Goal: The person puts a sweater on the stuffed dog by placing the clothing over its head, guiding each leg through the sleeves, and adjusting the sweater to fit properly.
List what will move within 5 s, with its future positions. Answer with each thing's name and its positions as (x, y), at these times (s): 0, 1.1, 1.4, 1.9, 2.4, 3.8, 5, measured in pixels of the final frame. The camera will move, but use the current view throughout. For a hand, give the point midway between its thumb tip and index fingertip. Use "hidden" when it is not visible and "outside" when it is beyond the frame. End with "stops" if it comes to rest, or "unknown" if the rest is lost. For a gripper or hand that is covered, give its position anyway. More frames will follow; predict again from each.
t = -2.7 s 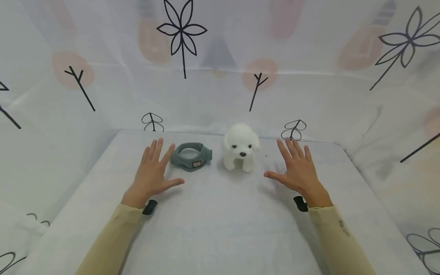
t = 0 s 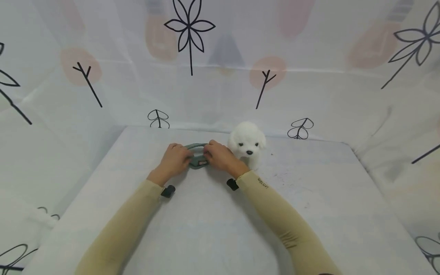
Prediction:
small green sweater: (197, 156) (197, 155) (205, 141) (239, 128) (252, 133) (245, 139) (229, 152)
white stuffed dog: (246, 146) (246, 146) (246, 146) (246, 146) (246, 146) (245, 146) (230, 149)
left hand: (197, 158) (194, 156) (204, 142) (235, 130) (248, 135) (244, 145) (227, 156)
right hand: (209, 155) (211, 153) (223, 140) (255, 126) (266, 131) (256, 143) (243, 155)

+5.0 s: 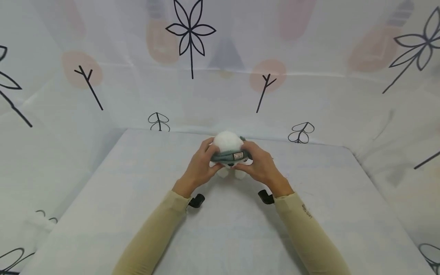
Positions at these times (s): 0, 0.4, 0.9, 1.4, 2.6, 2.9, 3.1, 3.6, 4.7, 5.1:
left hand: (227, 159) (225, 162) (225, 154) (221, 154) (230, 148) (225, 149) (226, 151) (216, 146) (233, 155) (230, 155)
right hand: (243, 159) (242, 161) (244, 154) (243, 153) (243, 149) (244, 150) (242, 152) (245, 153) (236, 161) (235, 167)

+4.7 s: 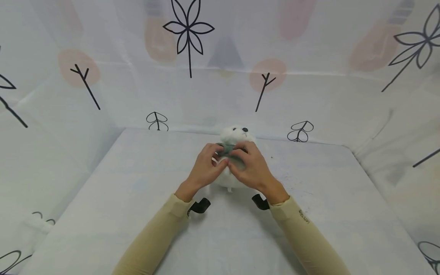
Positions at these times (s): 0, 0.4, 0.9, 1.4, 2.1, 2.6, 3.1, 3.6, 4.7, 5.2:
small green sweater: (229, 151) (227, 150) (226, 149) (224, 151) (226, 157) (227, 158) stops
white stuffed dog: (233, 157) (232, 156) (229, 155) (226, 154) (233, 155) (234, 156) (234, 156) (235, 158) (229, 169) (229, 168)

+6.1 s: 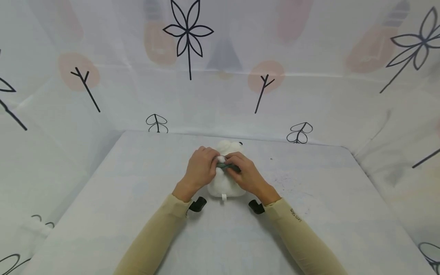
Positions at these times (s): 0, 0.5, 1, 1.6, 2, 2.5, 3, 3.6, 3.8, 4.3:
small green sweater: (225, 166) (226, 166) (228, 165) (231, 167) (235, 165) (230, 167) (225, 156) stops
right hand: (231, 167) (234, 166) (236, 158) (239, 160) (245, 154) (240, 155) (239, 158) (236, 158) (236, 158) (238, 155)

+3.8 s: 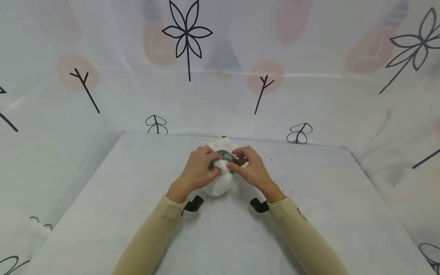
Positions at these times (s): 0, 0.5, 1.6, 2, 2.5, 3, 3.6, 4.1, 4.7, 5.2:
small green sweater: (224, 156) (225, 155) (226, 157) (226, 157) (227, 156) (226, 159) (226, 163) (227, 165) stops
white stuffed dog: (221, 167) (219, 167) (218, 167) (219, 169) (225, 170) (226, 174) (226, 179) (225, 176) stops

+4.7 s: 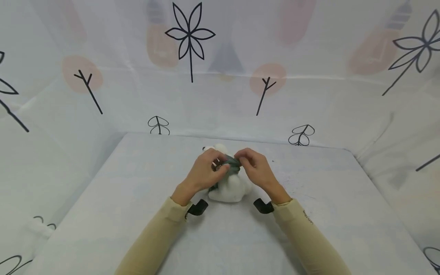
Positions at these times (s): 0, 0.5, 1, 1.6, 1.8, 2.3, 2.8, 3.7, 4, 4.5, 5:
small green sweater: (230, 166) (228, 167) (229, 169) (230, 169) (229, 171) (228, 177) (230, 178) (230, 173) (230, 173) (229, 166) (231, 170)
white stuffed dog: (227, 174) (228, 174) (228, 174) (229, 174) (229, 176) (227, 177) (230, 177) (231, 175) (231, 175) (224, 158) (226, 155)

